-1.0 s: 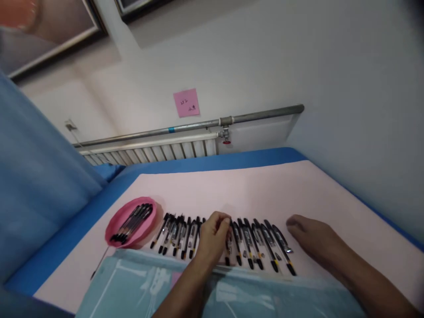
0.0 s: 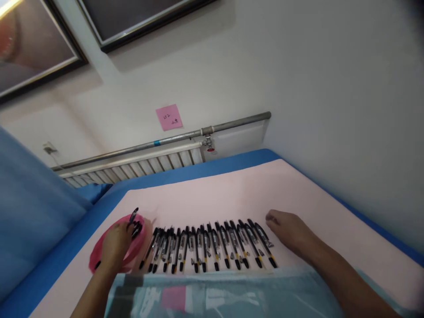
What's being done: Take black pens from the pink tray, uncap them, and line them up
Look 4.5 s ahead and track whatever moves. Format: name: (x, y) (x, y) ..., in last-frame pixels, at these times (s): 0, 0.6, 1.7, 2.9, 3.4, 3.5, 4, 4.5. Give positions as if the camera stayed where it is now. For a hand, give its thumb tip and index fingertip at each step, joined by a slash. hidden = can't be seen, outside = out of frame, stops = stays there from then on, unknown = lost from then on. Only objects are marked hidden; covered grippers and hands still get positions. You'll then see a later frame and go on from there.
black pen with clear barrel: (131, 222) (259, 224) (231, 219) (227, 225) (228, 227) (228, 227) (228, 230) (228, 232)
clear and black pen cap: (134, 215) (257, 209) hidden hidden hidden hidden hidden hidden
left hand: (138, 224)/(138, 230) (265, 226)/(268, 237) (231, 211)/(236, 213) (215, 203)/(219, 203) (216, 204)/(220, 204) (216, 206)/(219, 206) stops
right hand: (270, 218)/(267, 223) (260, 206)/(257, 212) (237, 231)/(238, 237) (234, 237)/(236, 241) (233, 239)/(235, 242) (232, 238)/(236, 243) (233, 239)/(236, 243) (233, 242)/(235, 245)

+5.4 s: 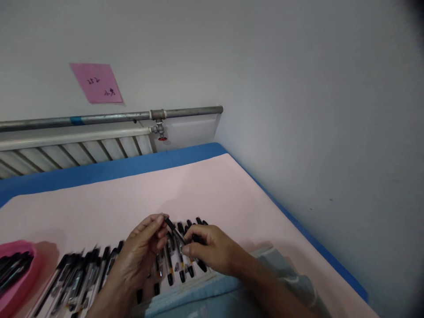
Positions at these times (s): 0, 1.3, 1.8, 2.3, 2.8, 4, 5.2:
black pen with clear barrel: (182, 238) (218, 223) (215, 230) (215, 233) (215, 238) stops
clear and black pen cap: hidden hidden hidden hidden hidden (215, 220) (229, 236)
thin black pen refill: hidden (220, 216) (220, 222) (217, 223) (214, 224) hidden (214, 229)
left hand: (165, 215)/(169, 216) (170, 218)/(173, 218) (167, 217)/(170, 217) (166, 219)/(168, 218) (165, 219)/(168, 219) (164, 214)/(181, 215) (177, 220)/(188, 220)
right hand: (185, 249)/(186, 249) (221, 225)/(221, 227) (227, 233)/(220, 226) (229, 235)/(220, 232) (224, 230)/(219, 230) (205, 218)/(200, 219) (229, 238)/(228, 246)

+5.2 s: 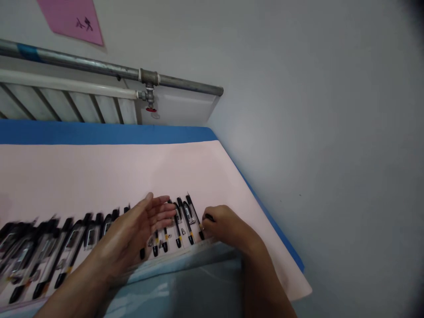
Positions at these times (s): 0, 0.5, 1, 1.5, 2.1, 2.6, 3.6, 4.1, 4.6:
clear and black pen cap: (209, 217) (198, 205) stops
left hand: (158, 197)/(170, 198) (155, 195)/(167, 197) (154, 194)/(165, 197) (153, 195)/(166, 197) (154, 196)/(166, 199) (155, 195)/(165, 198) (154, 196)/(165, 198) (158, 203)/(165, 209) outside
right hand: (208, 219)/(205, 225) (209, 208)/(204, 207) (213, 207)/(206, 209) (211, 207)/(205, 210) (209, 207)/(202, 209) (211, 211)/(205, 215) (207, 208)/(199, 205) unknown

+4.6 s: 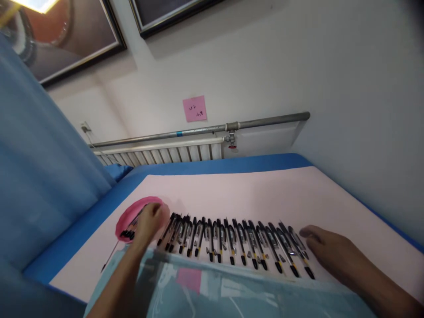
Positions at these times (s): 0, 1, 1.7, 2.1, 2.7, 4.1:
black pen with clear barrel: hidden (161, 199) (272, 221) (259, 221) (254, 221) (256, 228)
clear and black pen cap: hidden (166, 191) (285, 206) hidden hidden hidden
left hand: (159, 208)/(159, 207) (166, 200)/(167, 199) (275, 222)/(272, 223) (264, 217)/(264, 221) (244, 203)/(248, 201) (243, 203)/(247, 204)
right hand: (308, 237)/(297, 235) (310, 229)/(299, 229) (289, 199)/(285, 202) (272, 207)/(274, 213) (254, 226)/(258, 236) (255, 229)/(261, 237)

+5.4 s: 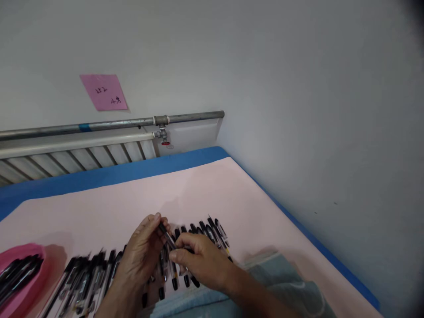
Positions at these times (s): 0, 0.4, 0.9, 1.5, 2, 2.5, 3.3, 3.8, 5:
black pen with clear barrel: (176, 248) (174, 246) (178, 243) (179, 243) (176, 258) (185, 238) (236, 221) (233, 227) (232, 242)
thin black pen refill: hidden hidden hidden hidden (155, 227) (174, 240) (230, 219) hidden (233, 222)
left hand: (161, 215)/(161, 220) (148, 213)/(148, 212) (167, 218)/(171, 222) (168, 217)/(174, 218) (148, 211)/(152, 213) (166, 215)/(170, 219) (175, 220)/(179, 222) (173, 220)/(178, 221) (184, 222)/(197, 221)
right hand: (174, 255)/(178, 261) (175, 255)/(178, 260) (177, 248)/(180, 256) (177, 244)/(180, 253) (175, 261)/(178, 268) (186, 243)/(188, 243) (236, 223)/(236, 224) (234, 229)/(233, 230) (244, 223)/(243, 228)

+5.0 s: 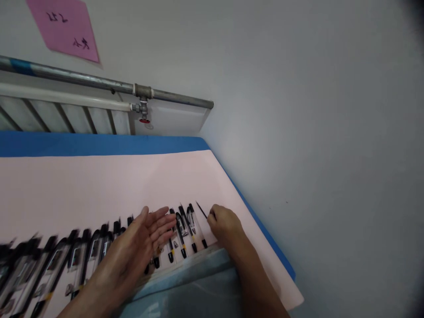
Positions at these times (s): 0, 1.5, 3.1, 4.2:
clear and black pen cap: (212, 214) (216, 221) (203, 228) (203, 228)
thin black pen refill: (203, 211) (201, 223) hidden hidden
left hand: (153, 208)/(167, 207) (152, 209)/(164, 209) (148, 219)/(151, 222) outside
right hand: (213, 213)/(211, 217) (213, 221)/(212, 227) unknown

